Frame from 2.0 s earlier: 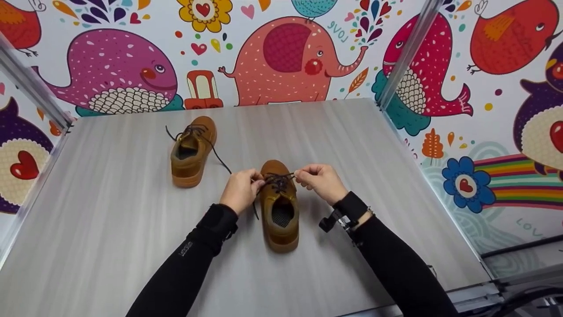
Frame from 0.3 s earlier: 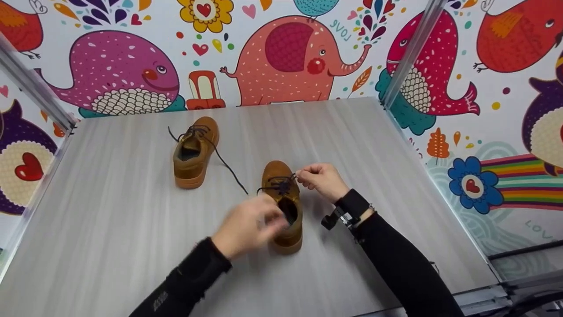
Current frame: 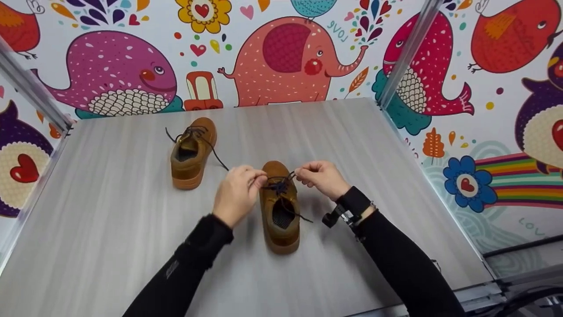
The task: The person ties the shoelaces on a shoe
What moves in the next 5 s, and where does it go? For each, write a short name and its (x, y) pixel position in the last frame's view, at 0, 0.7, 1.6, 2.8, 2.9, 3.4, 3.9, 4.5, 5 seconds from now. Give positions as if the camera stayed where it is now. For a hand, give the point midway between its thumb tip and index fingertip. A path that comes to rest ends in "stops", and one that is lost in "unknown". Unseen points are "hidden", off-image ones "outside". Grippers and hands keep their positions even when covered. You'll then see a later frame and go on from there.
right hand: (296, 177) (284, 205) (296, 209) (292, 183) (291, 185) (285, 187) (284, 184) (287, 174) (290, 176)

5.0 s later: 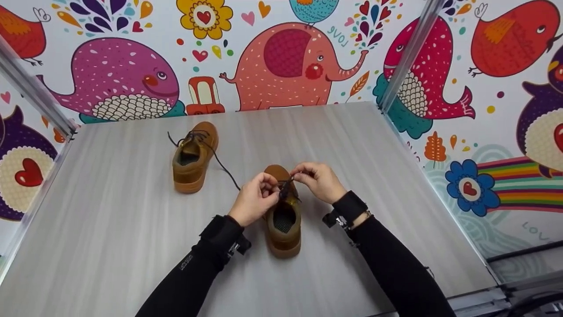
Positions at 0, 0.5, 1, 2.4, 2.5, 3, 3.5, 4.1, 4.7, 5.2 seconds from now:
left hand: (277, 193) (268, 194) (264, 195) (252, 199) (251, 199) (252, 198) (266, 205) (262, 206) (275, 192) (273, 191)
right hand: (291, 180) (297, 182) (311, 190) (314, 194) (315, 195) (307, 191) (291, 201) (317, 205) (303, 195) (306, 193)

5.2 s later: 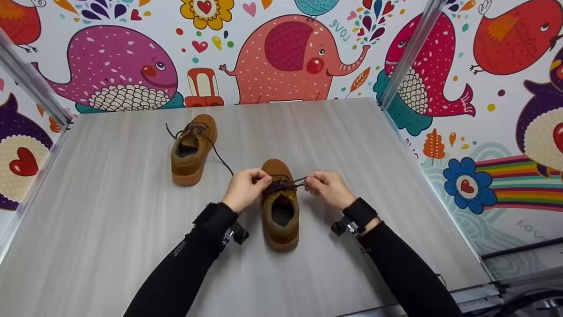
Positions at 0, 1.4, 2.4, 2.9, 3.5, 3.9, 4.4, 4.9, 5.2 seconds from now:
brown lace-up shoe: (280, 205) (278, 206) (309, 127) stops
brown lace-up shoe: (193, 150) (193, 150) (193, 150) (193, 150) (199, 148) (255, 180) (273, 196) stops
left hand: (272, 185) (254, 186) (249, 196) (246, 190) (210, 172) (270, 210) (263, 195) (262, 177) (256, 173)
right hand: (305, 188) (295, 191) (308, 143) (319, 152) (322, 167) (307, 173) (289, 186) (290, 183) (295, 182)

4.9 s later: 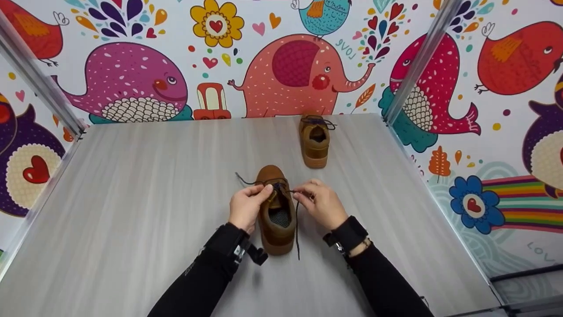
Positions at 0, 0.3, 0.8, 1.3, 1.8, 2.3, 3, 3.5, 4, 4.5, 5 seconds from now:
left hand: (267, 191) (260, 187) (262, 178) (289, 185) (281, 184) (281, 182) (280, 180) (281, 182) (277, 184) (245, 191) (223, 199)
right hand: (293, 198) (299, 196) (302, 188) (294, 175) (289, 185) (299, 188) (293, 194) (285, 181) (335, 161) (354, 177) (364, 178)

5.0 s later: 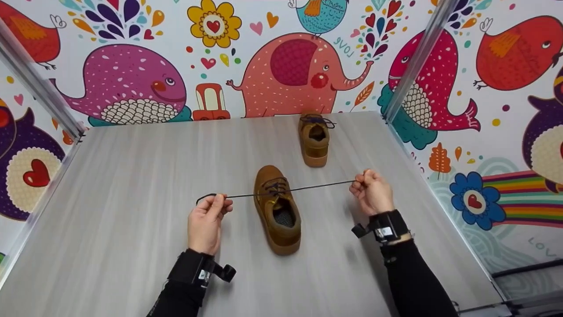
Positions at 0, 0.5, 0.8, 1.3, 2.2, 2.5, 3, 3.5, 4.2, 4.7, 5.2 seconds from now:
left hand: (224, 200) (234, 206) (267, 205) (263, 206) (254, 216) (248, 201) (276, 186) (264, 197) (268, 197) (286, 216) (275, 195)

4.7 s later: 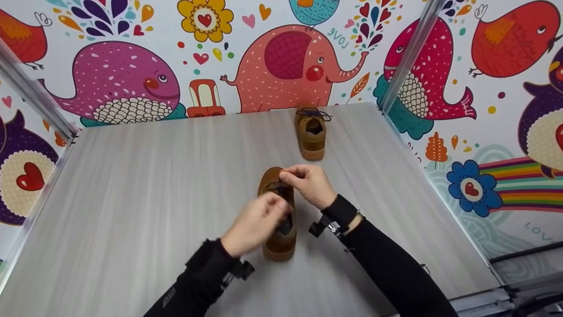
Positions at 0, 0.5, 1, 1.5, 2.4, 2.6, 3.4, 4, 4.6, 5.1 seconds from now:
left hand: (286, 211) (274, 191) (278, 194) (277, 196) (278, 195) (278, 195) (275, 192) (275, 191) (265, 198) (269, 195)
right hand: (280, 179) (285, 178) (279, 208) (294, 210) (282, 192) (281, 191) (277, 196) (274, 182) (298, 189) (293, 184)

